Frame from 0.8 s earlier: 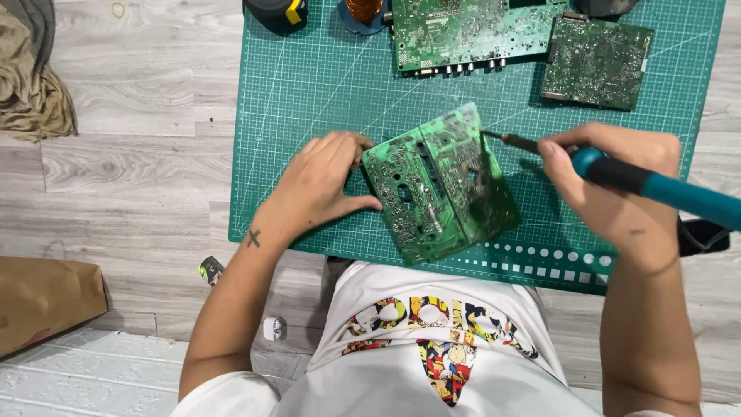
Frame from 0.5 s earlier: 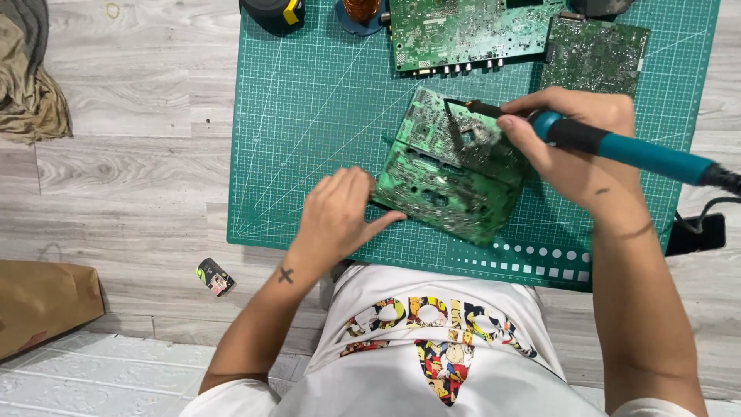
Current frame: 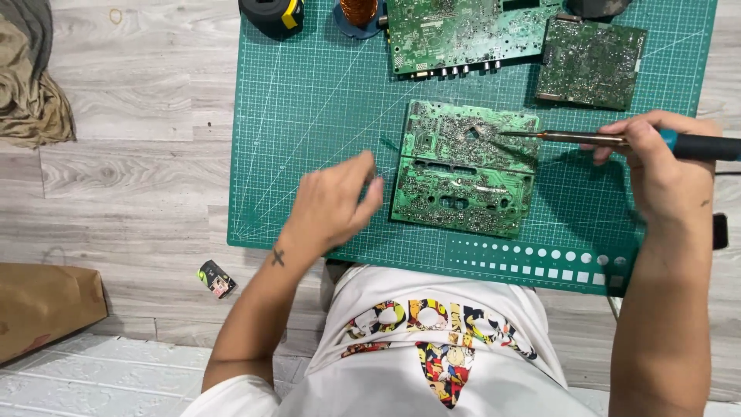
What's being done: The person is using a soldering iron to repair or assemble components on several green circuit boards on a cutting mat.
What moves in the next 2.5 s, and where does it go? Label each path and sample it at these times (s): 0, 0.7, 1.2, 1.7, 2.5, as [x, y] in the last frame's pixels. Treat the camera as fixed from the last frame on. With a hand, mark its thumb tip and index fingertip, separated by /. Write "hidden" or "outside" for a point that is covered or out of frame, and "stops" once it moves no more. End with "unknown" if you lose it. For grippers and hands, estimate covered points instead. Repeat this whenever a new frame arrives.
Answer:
teal and black soldering iron: [689, 146] [697, 112] [698, 114] stops
left hand: [375, 176]/[369, 187] [476, 127]/[455, 120] [496, 116]/[476, 115] [501, 104]/[489, 109] [481, 107]/[464, 108]
right hand: [625, 123]/[606, 131] [632, 94]/[621, 113] [644, 94]/[636, 107] [647, 92]/[640, 104] [639, 97]/[630, 113]

